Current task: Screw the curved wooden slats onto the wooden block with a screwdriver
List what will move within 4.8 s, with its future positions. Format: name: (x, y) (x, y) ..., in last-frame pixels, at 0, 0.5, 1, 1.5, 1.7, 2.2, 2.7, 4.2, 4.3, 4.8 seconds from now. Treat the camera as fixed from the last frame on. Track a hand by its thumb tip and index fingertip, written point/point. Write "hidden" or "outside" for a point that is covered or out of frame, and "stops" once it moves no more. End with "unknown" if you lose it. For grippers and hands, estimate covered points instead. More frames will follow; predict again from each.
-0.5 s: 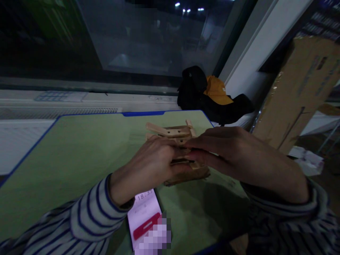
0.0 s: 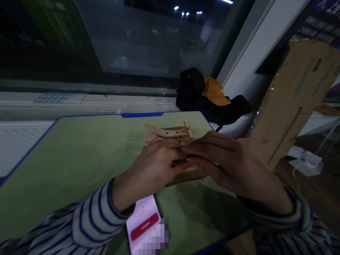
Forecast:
right hand: (195, 162)/(182, 151) (197, 162)/(183, 146) (196, 165)/(187, 147) (191, 166)/(192, 150) (199, 165)/(189, 150) (198, 165)/(196, 153) (194, 165)/(198, 155) (202, 164)/(199, 152) (200, 166)/(198, 154) (201, 164)/(200, 152)

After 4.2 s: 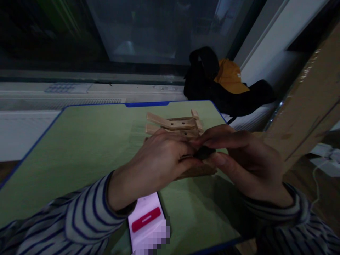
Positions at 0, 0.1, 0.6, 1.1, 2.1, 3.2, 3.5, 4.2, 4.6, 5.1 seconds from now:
right hand: (212, 161)/(209, 147) (209, 163)/(209, 149) (211, 161)/(211, 147) (202, 165)/(212, 149) (204, 165)/(213, 149) (211, 165)/(210, 152) (202, 164)/(212, 158) (204, 161)/(215, 148) (207, 164)/(213, 148) (205, 167)/(202, 147)

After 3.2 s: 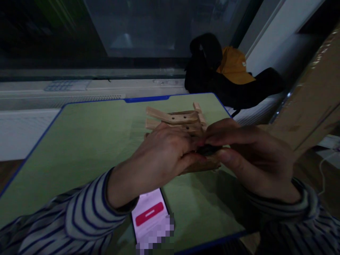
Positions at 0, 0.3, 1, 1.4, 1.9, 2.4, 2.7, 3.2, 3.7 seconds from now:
small black screwdriver: (208, 149) (208, 148) (211, 144) (209, 145) (209, 149) (209, 143) (215, 142) (205, 144) (213, 143)
left hand: (205, 158)/(198, 159) (209, 157)/(203, 154) (211, 157)/(206, 152) (202, 156)/(198, 160) (203, 156)/(202, 159) (205, 154)/(206, 153) (204, 154)/(204, 153) (199, 153)/(192, 160) (179, 139)/(185, 137)
right hand: (215, 159)/(214, 145) (205, 159)/(216, 153) (208, 156)/(219, 141) (211, 158)/(217, 141) (209, 161)/(206, 140) (215, 155)/(210, 127) (209, 155)/(219, 138) (207, 158)/(210, 137) (205, 155)/(211, 141)

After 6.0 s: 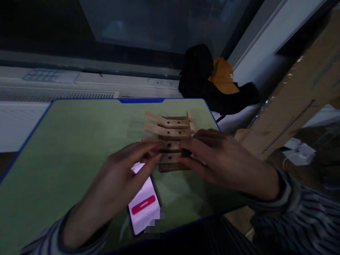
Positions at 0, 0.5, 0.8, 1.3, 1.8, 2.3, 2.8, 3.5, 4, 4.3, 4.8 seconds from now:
small black screwdriver: (186, 152) (191, 150) (188, 151) (189, 152) (197, 143) (193, 151) (189, 149) (197, 147) stops
left hand: (157, 160)/(161, 147) (185, 159)/(189, 156) (193, 158)/(191, 156) (193, 158)/(194, 155) (193, 156)/(191, 153) (192, 156)/(194, 153) (186, 156)/(194, 157) (194, 159)/(196, 157) (189, 155)/(195, 156) (190, 156)/(193, 152) (186, 155)/(191, 154)
right hand: (183, 160)/(178, 148) (182, 158)/(187, 142) (188, 158)/(185, 144) (190, 158)/(184, 142) (189, 149)/(194, 137) (196, 146)/(196, 143) (195, 155)/(191, 147) (195, 154)/(196, 145) (195, 153)/(194, 145) (197, 156)/(186, 141) (190, 158)/(190, 146)

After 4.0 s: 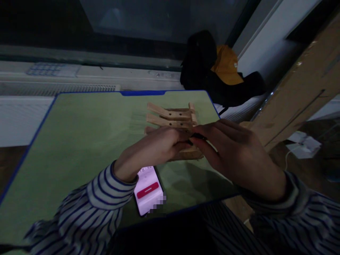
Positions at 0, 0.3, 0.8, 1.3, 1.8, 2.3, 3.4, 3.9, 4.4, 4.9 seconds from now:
small black screwdriver: (197, 136) (196, 137) (197, 137) (193, 139) (195, 136) (194, 137) (192, 141) (197, 134) (190, 138) (196, 137)
right hand: (196, 141)/(195, 134) (197, 143)/(187, 129) (190, 146)/(191, 135) (191, 147)/(185, 137) (195, 144)/(183, 126) (197, 143)/(183, 139) (190, 144)/(189, 138) (194, 141)/(192, 134) (194, 147)/(184, 131) (192, 142)/(192, 135)

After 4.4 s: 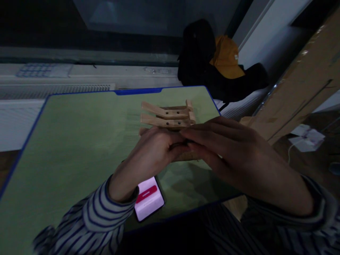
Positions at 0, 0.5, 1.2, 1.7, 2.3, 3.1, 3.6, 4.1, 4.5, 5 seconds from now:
small black screwdriver: (188, 140) (194, 139) (195, 142) (198, 140) (193, 138) (193, 136) (193, 139) (187, 140) (185, 141) (194, 139)
left hand: (189, 147)/(190, 148) (192, 148)/(195, 142) (189, 148)/(190, 147) (187, 147)/(192, 149) (184, 146)/(191, 148) (185, 145)/(191, 144) (185, 145)/(191, 147) (186, 145)/(187, 145) (185, 145)/(189, 144) (187, 146)/(193, 146)
right hand: (192, 150)/(181, 133) (190, 145)/(190, 136) (190, 146)/(188, 138) (192, 143)/(195, 135) (191, 142)/(191, 136) (189, 141)/(188, 134) (191, 144)/(189, 135) (193, 149)/(180, 131) (191, 147)/(182, 137) (192, 146)/(193, 140)

